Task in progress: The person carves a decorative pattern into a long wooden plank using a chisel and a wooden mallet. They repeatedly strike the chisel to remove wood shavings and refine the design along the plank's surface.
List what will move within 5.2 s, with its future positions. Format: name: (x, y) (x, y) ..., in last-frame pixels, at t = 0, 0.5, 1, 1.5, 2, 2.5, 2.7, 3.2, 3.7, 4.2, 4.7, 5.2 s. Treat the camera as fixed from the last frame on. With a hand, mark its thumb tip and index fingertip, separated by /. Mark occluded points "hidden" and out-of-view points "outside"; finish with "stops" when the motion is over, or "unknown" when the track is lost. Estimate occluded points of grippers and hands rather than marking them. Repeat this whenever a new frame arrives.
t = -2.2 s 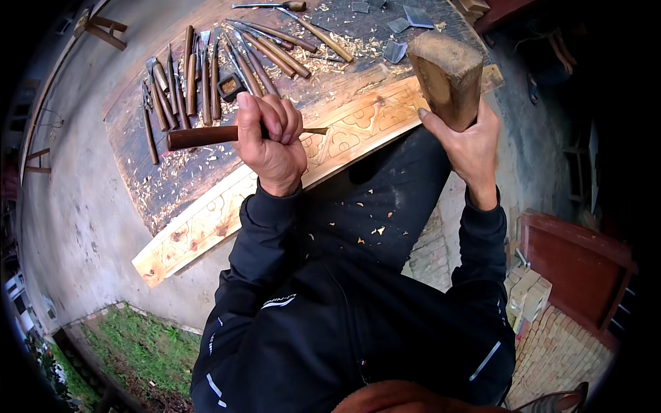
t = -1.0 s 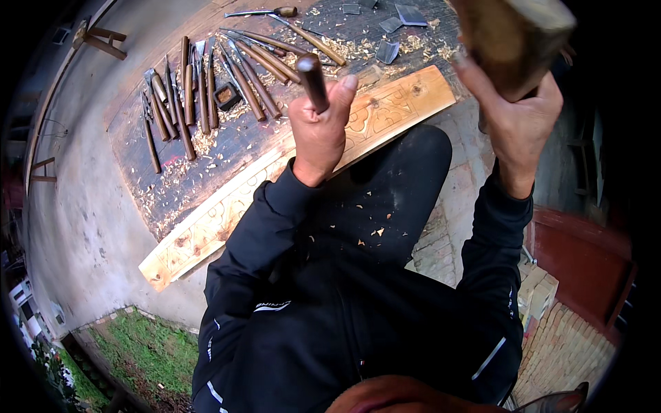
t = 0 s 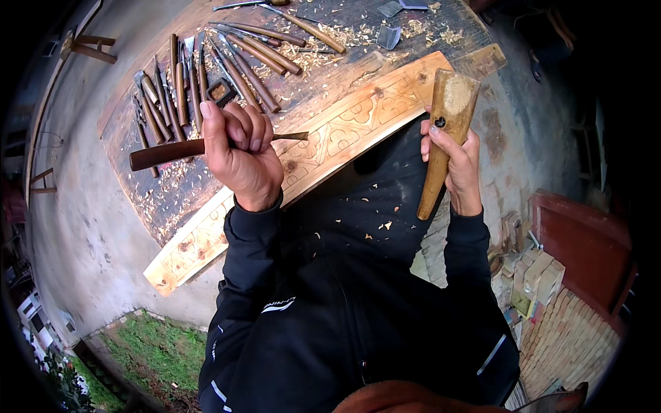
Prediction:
chisel with dark wooden handle: (200, 148) (225, 143) (236, 127) (235, 123) (242, 115) (350, 105) (361, 103) (322, 101) (329, 91) (373, 75) (219, 168) (230, 170)
wooden mallet: (446, 126) (434, 128) (433, 128) (432, 128) (432, 129) (578, 106) (410, 22) (531, 32) (490, 67) (559, 61) (497, 90) (453, 91)
left hand: (198, 105)/(233, 139) (226, 106)/(260, 141) (247, 88)/(271, 131) (249, 85)/(271, 127) (262, 79)/(279, 120) (375, 90)/(363, 112) (380, 95)/(369, 108) (362, 94)/(341, 133) (366, 80)/(351, 120) (396, 76)/(381, 101) (215, 131)/(257, 161) (225, 134)/(267, 163)
right hand: (433, 128)/(428, 109) (418, 135)/(422, 129) (416, 137)/(422, 129) (418, 137)/(420, 130) (417, 137)/(420, 131) (553, 86)/(559, 45) (472, 47)/outside (481, 57)/(499, 28) (443, 94)/(466, 74) (530, 23)/(537, 1) (465, 94)/(469, 64) (421, 111)/(420, 86)

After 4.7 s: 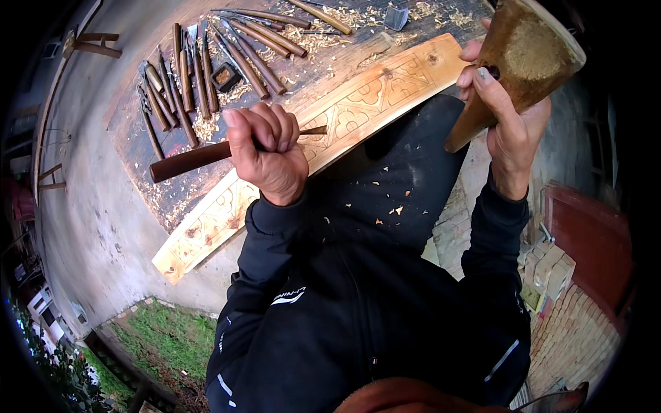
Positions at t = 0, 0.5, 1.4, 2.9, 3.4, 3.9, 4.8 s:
chisel with dark wooden handle: (223, 151) (235, 153) (270, 92) hidden (250, 143) (246, 163) hidden
wooden mallet: (511, 72) (466, 71) (331, 33) (304, 13) (277, 130) (255, 154) hidden
left hand: (219, 114)/(263, 144) (230, 117)/(274, 146) (295, 67)/(308, 98) (264, 92)/(265, 84) (282, 105)/(292, 131) (294, 131)/(281, 100) (321, 139)/(302, 107)
right hand: (479, 75)/(481, 44) (432, 90)/(432, 66) (350, 78)/outside (231, 125)/(220, 100) (318, 97)/(313, 37) (320, 105)/(325, 83) (266, 326)/(262, 367)

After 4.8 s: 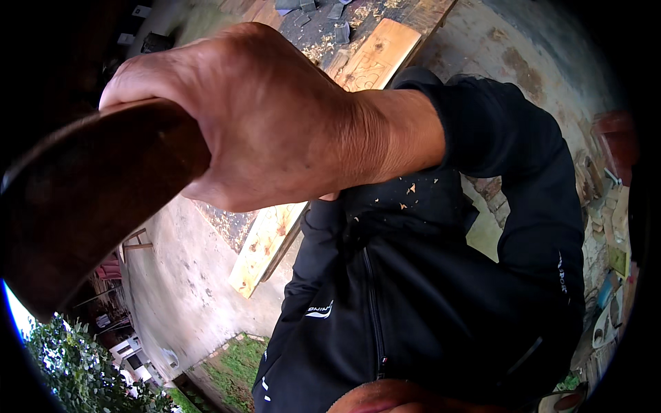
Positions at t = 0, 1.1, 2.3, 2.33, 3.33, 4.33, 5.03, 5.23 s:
chisel with dark wooden handle: hidden (284, 191) (305, 189) (308, 189) (309, 201) (281, 192) (196, 146) (194, 146)
wooden mallet: (119, 181) (208, 159) (402, 76) (401, 76) (410, 72) (414, 70) (409, 70) (406, 64)
long carved wooden plank: (289, 209) (289, 209) (289, 209) (289, 209) (316, 158) (308, 163) (322, 167) (322, 167)
left hand: (306, 144)/(293, 128) (313, 148)/(297, 135) (316, 169)/(294, 168) (320, 171)/(296, 166) (324, 202)/(286, 164) (289, 182)/(269, 165) (186, 134)/(207, 129) (185, 134)/(206, 128)
right hand: (186, 172)/(166, 149) (253, 141)/(224, 120) (405, 78)/(378, 81) (405, 77)/(378, 81) (424, 79)/(388, 82) (426, 77)/(398, 76) (423, 78)/(392, 78) (418, 76)/(390, 78)

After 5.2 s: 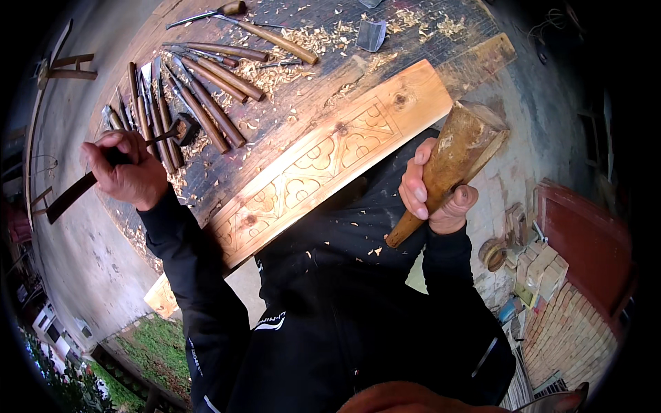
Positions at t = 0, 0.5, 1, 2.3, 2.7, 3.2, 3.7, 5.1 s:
chisel with dark wooden handle: (98, 176) (235, 232) (281, 292) (259, 239) (275, 222) (322, 141) (456, 170) (424, 114)
wooden mallet: (454, 160) (460, 168) (480, 181) (466, 168) (459, 169) (456, 168) (481, 157) (458, 168)
long carved wooden plank: (274, 201) (266, 204) (306, 252) (284, 202) (292, 192) (284, 185) stops
left hand: (84, 151)/(117, 142) (269, 239)/(216, 191) (299, 290)/(254, 247) (274, 247)/(239, 194) (302, 229)/(260, 174) (325, 176)/(320, 132) (462, 183)/(450, 155) (438, 126)/(422, 111)
right hand: (466, 196)/(418, 153) (475, 204)/(428, 159) (501, 216)/(475, 170) (487, 209)/(447, 158) (483, 201)/(437, 152) (479, 200)/(431, 150) (497, 196)/(467, 161) (483, 198)/(449, 148)

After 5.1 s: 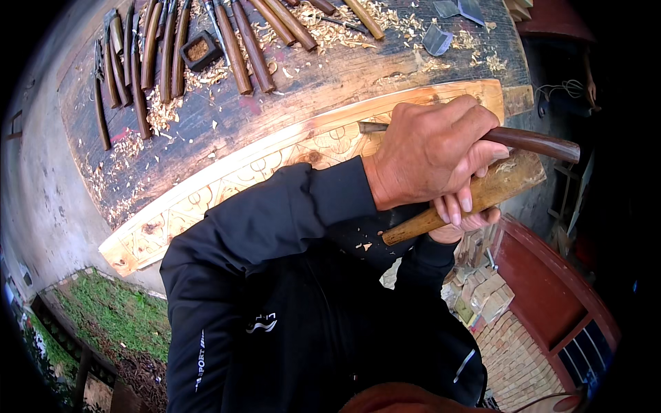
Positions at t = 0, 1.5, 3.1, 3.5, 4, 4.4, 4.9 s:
chisel with dark wooden handle: (487, 135) (466, 87) (471, 81) (470, 247) (469, 234) (468, 233) (473, 229)
wooden mallet: (485, 188) hidden hidden (597, 199) (566, 179) (567, 177) (566, 173)
left hand: (496, 150)/(487, 132) (477, 85)/(452, 92) (472, 77)/(452, 87) (491, 247)/(458, 223) (492, 228)/(455, 214) (493, 226)/(456, 212) (496, 220)/(458, 207)

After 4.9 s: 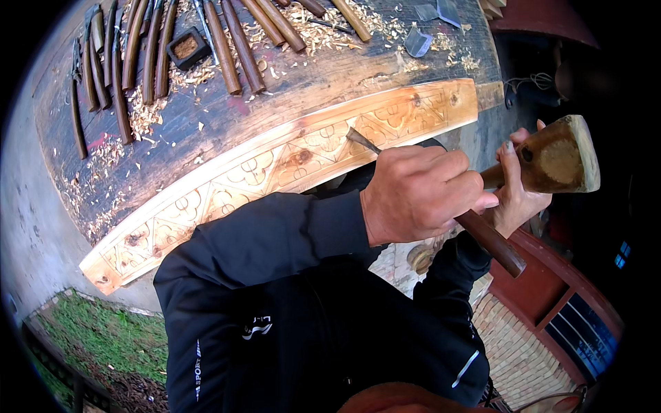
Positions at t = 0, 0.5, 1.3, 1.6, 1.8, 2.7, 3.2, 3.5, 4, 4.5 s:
chisel with dark wooden handle: (463, 215) (472, 198) (470, 169) (465, 167) (463, 167) (434, 246) (435, 249) (430, 250) (427, 252) (427, 244)
wooden mallet: (541, 161) (547, 163) (589, 223) (589, 268) (604, 256) (564, 272) (562, 277) stops
left hand: (482, 206)/(448, 196) (492, 188)/(457, 178) (491, 155)/(452, 156) (486, 145)/(445, 156) (486, 148)/(446, 159) (463, 234)/(429, 228) (462, 237)/(426, 231) (458, 235)/(423, 230) (455, 239)/(420, 232) (457, 228)/(418, 224)
right hand: (503, 143)/(536, 127) (506, 144)/(540, 126) (568, 185)/(593, 178) (577, 211)/(610, 212) (593, 218)/(620, 216) (545, 210)/(587, 223) (543, 212)/(586, 227) (543, 215)/(587, 229) (541, 211)/(587, 225) (542, 215)/(589, 232)

